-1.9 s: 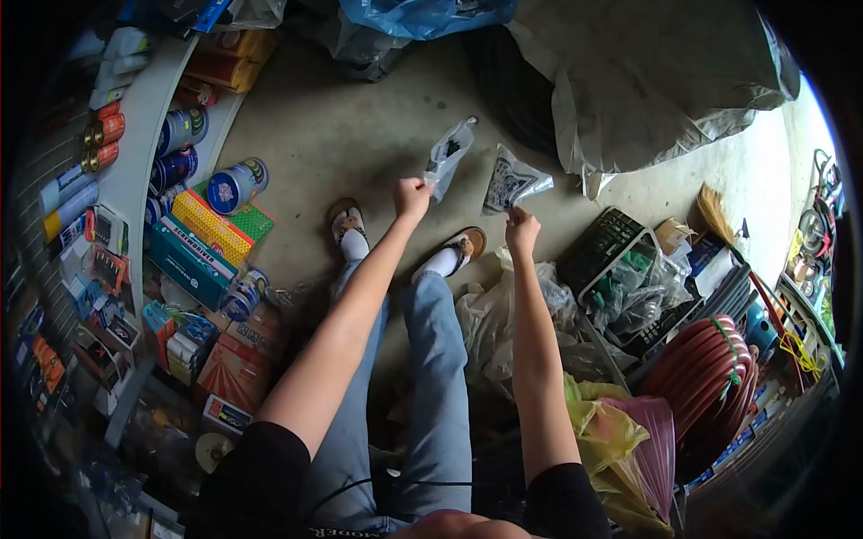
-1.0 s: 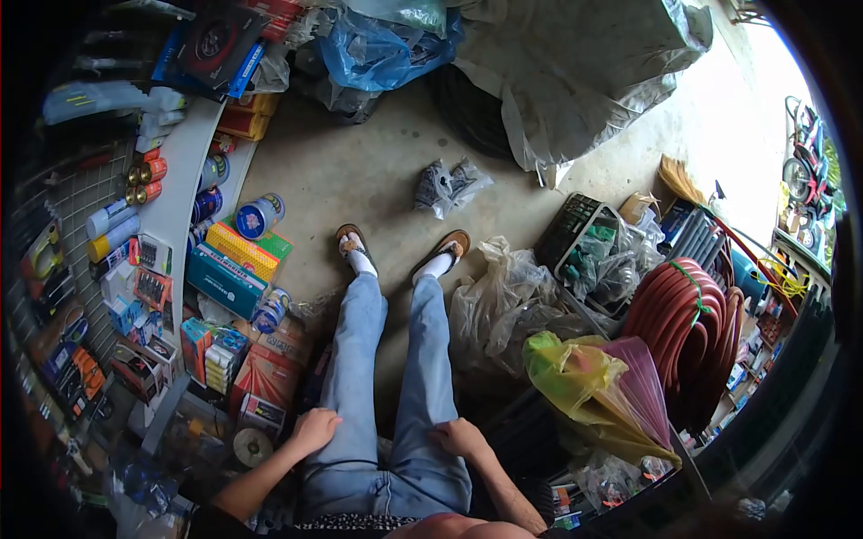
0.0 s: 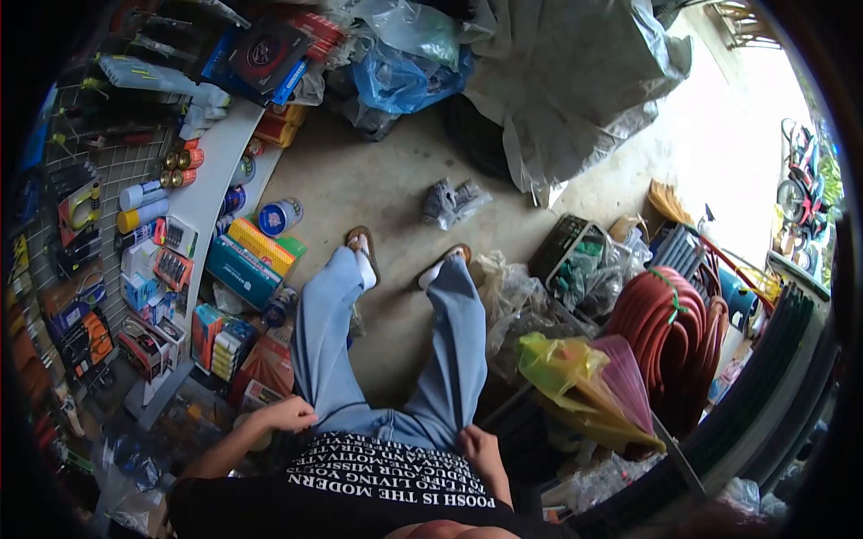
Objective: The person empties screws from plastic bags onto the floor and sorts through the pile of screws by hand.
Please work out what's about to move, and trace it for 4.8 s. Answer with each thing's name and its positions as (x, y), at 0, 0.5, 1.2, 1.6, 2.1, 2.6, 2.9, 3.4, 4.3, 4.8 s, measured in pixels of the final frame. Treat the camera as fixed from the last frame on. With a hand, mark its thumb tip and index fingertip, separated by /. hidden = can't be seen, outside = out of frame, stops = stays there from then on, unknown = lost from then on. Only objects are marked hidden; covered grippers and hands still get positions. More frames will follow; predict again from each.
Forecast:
left hand: (317, 420)/(305, 428) (427, 221)/(432, 221) (440, 207)/(445, 207) (424, 199)/(426, 201) (430, 208)/(431, 205) (425, 212)/(425, 209) (421, 219)/(423, 219) (445, 188)/(445, 185) (463, 198)/(453, 194) (461, 201)/(457, 198)
right hand: (462, 433)/(465, 439) (461, 215)/(458, 204) (459, 211)/(455, 211) (448, 215)/(441, 208) (437, 214)/(436, 211) (444, 220)/(444, 218) (436, 226)/(434, 225) (462, 192)/(459, 189) (468, 192)/(470, 190) (467, 203)/(468, 191)

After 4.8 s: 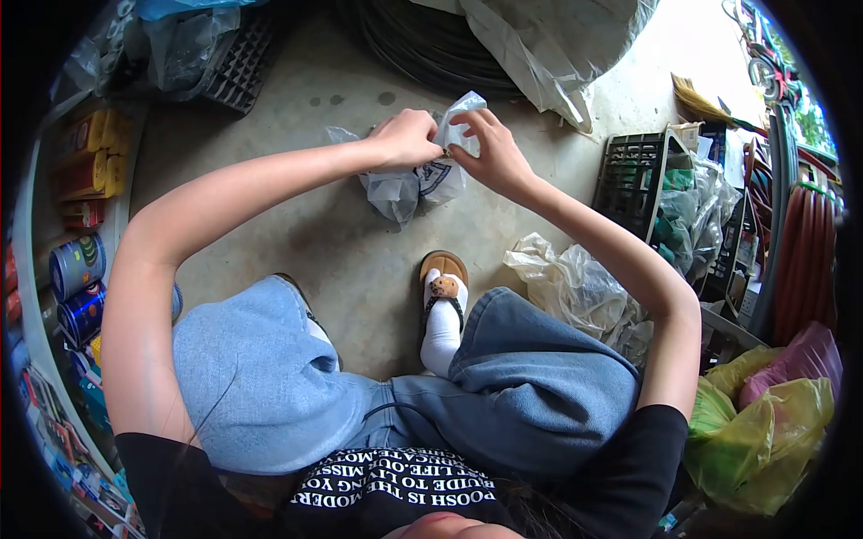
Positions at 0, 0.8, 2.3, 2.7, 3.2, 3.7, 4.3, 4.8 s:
clear plastic bag for black screws: (391, 193) (391, 193) (391, 193) (391, 193) (391, 193) (387, 201) (383, 210) (399, 199)
printed plastic bag for brass screws: (445, 164) (438, 163) (448, 156) (438, 153) (417, 175) stops
left hand: (437, 148)/(425, 148) (437, 126)/(443, 117) unknown
right hand: (452, 147)/(445, 119) (455, 138)/(459, 138) (498, 173)/(485, 165) (489, 187)/(480, 181) (457, 208)/(448, 186) (408, 113)/(363, 106) (393, 189)/(392, 168) (384, 174)/(400, 173)

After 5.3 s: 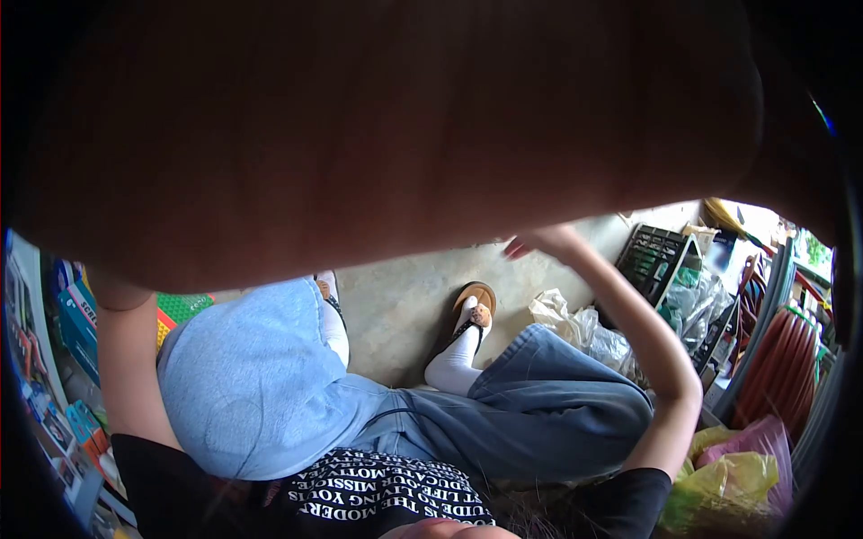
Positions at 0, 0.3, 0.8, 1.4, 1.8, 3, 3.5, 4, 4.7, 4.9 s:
clear plastic bag for black screws: hidden hidden hidden (438, 277) (434, 289) (476, 268) (456, 275) (471, 277) stops
right hand: (488, 220)/(501, 217) (433, 216)/(482, 213) (438, 195)/(453, 199) (441, 278)/(445, 266) (442, 276)/(450, 259) (474, 286)/(483, 260) (447, 276)/(467, 262) (456, 282)/(478, 267) (453, 279)/(480, 263) (463, 284)/(487, 266)

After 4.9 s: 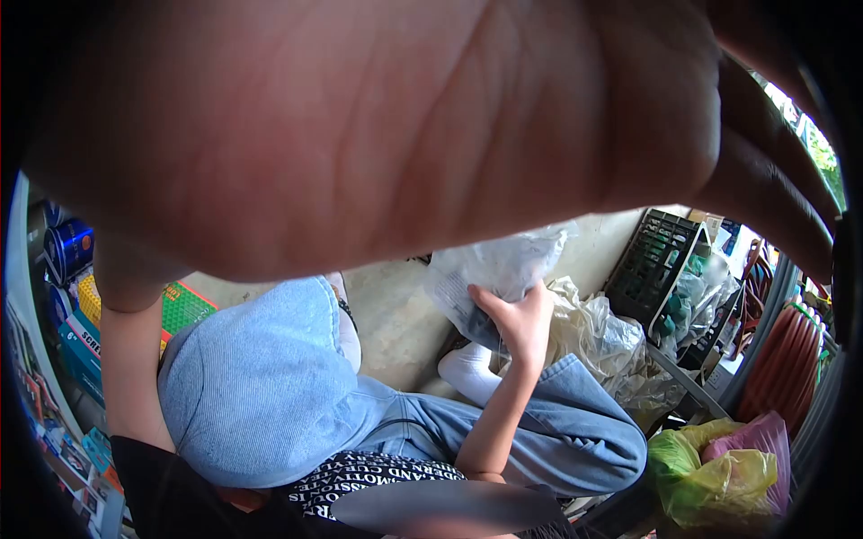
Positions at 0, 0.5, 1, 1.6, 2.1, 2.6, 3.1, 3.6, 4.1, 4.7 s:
clear plastic bag for black screws: (488, 276) (507, 277) hidden hidden hidden hidden hidden hidden hidden hidden
printed plastic bag for brass screws: (551, 220) (551, 220) (551, 220) (551, 220) (530, 232) (513, 242) (521, 248) (485, 258) (507, 270) hidden
right hand: (480, 287)/(504, 266) (499, 301)/(519, 259) (390, 179)/(378, 170) (488, 244)/(519, 248) (516, 204)/(519, 206) (509, 209)/(508, 192) (496, 240)/(518, 218) (501, 221)/(500, 211) (530, 236)/(533, 220) (540, 243)/(545, 223)

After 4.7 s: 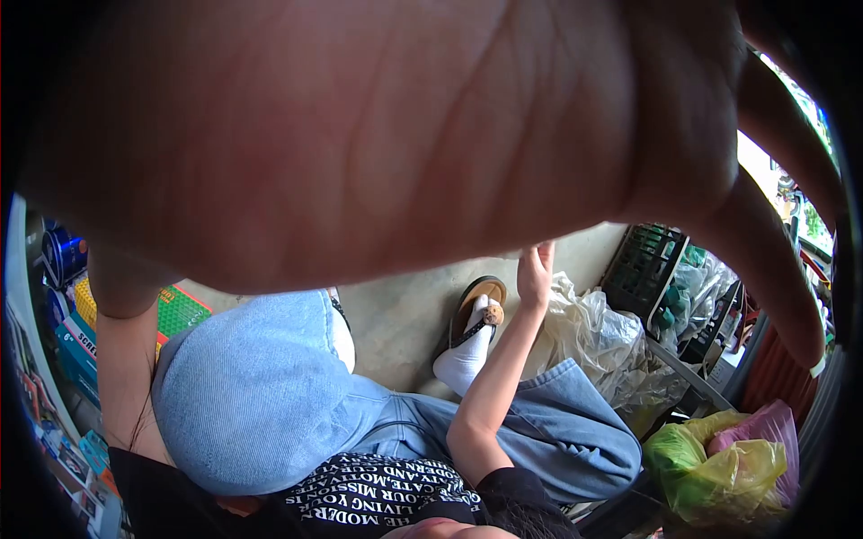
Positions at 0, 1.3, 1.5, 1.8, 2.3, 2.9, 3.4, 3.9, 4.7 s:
printed plastic bag for brass screws: hidden hidden hidden hidden hidden (510, 244) (507, 243) (519, 235) (531, 242)

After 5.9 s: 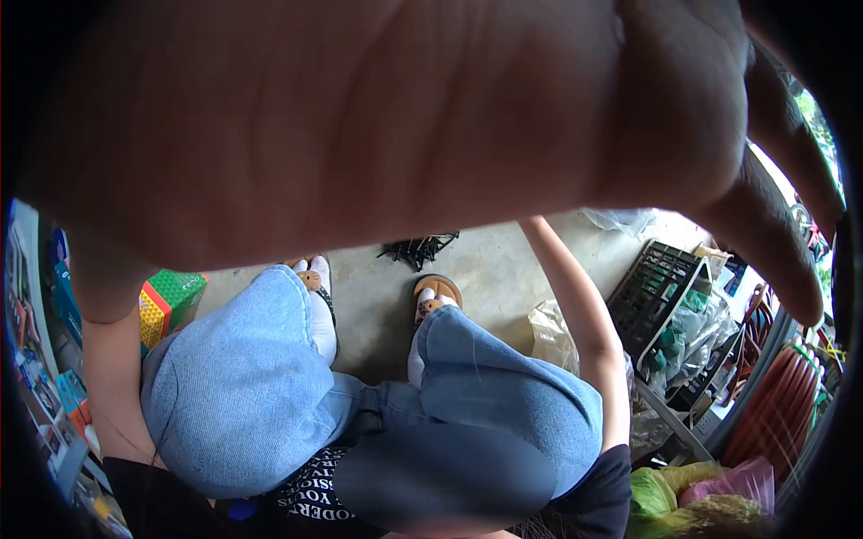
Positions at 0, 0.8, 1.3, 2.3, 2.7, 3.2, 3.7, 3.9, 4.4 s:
pile of black and brass screws: (417, 248) (407, 247) (397, 233) (400, 227) (400, 229) (398, 215) (409, 203) (411, 195) (413, 197)
right hand: (489, 179)/(487, 159) (411, 201)/(404, 183) (412, 255)/(400, 241) (434, 189)/(426, 179) (445, 221)/(461, 182) (431, 223)/(433, 177) (478, 167)/(483, 134) (453, 196)/(436, 177) (544, 170)/(552, 168)

